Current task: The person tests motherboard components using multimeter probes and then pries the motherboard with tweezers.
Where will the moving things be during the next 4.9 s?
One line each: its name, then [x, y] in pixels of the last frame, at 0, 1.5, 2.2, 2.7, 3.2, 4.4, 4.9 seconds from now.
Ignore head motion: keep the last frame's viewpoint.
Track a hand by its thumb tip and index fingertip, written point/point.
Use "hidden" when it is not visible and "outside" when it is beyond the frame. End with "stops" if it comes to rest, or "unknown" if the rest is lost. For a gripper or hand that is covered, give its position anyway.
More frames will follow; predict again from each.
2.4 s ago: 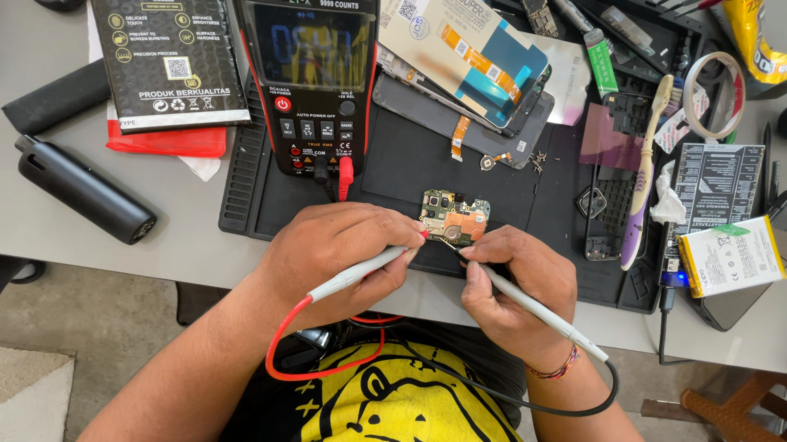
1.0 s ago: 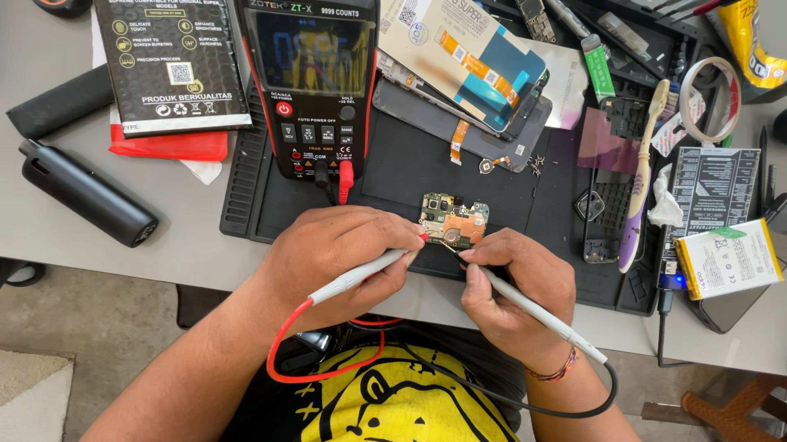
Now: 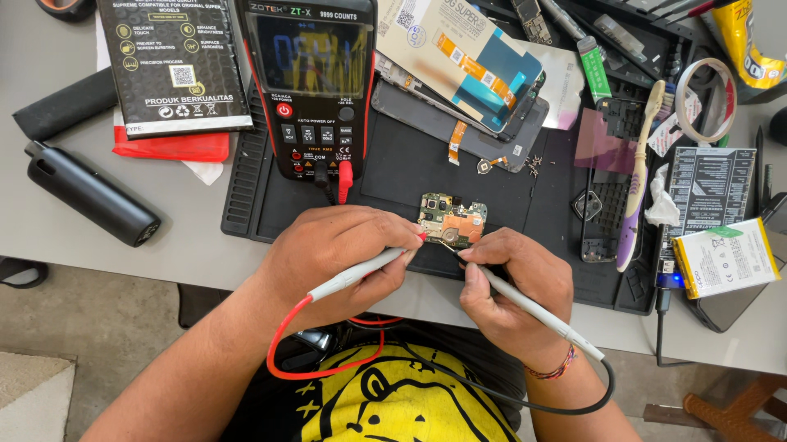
grey multimeter probe with black lead: [526, 303] [535, 288] stops

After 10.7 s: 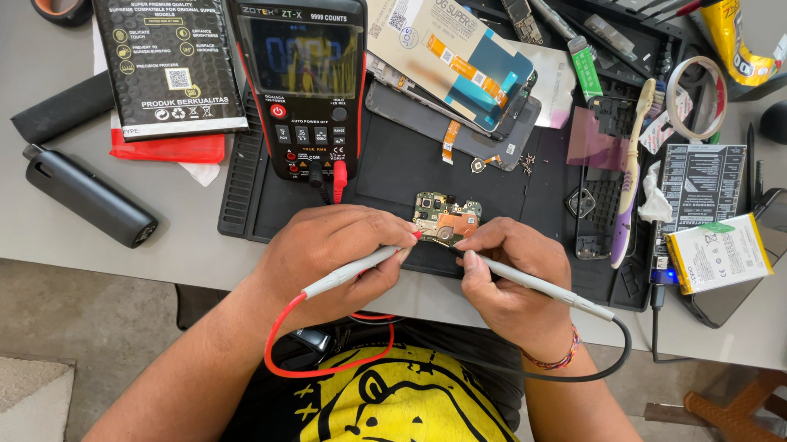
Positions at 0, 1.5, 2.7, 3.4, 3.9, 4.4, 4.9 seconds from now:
grey multimeter probe with red lead: [355, 268] [348, 370] [449, 404] [455, 374] [450, 379] stops
grey multimeter probe with black lead: [526, 280] [531, 351] [454, 333] [462, 315] stops
left hand: [399, 248]/[405, 245] [409, 317]/[425, 321] [278, 195]/[194, 118] [285, 99]/[287, 59] [287, 104]/[288, 69] stops
right hand: [474, 252]/[465, 252] [499, 308]/[500, 303] [412, 389]/[413, 362] [426, 355]/[424, 344] [421, 356]/[425, 346] [420, 353]/[425, 345] [419, 349]/[424, 342]

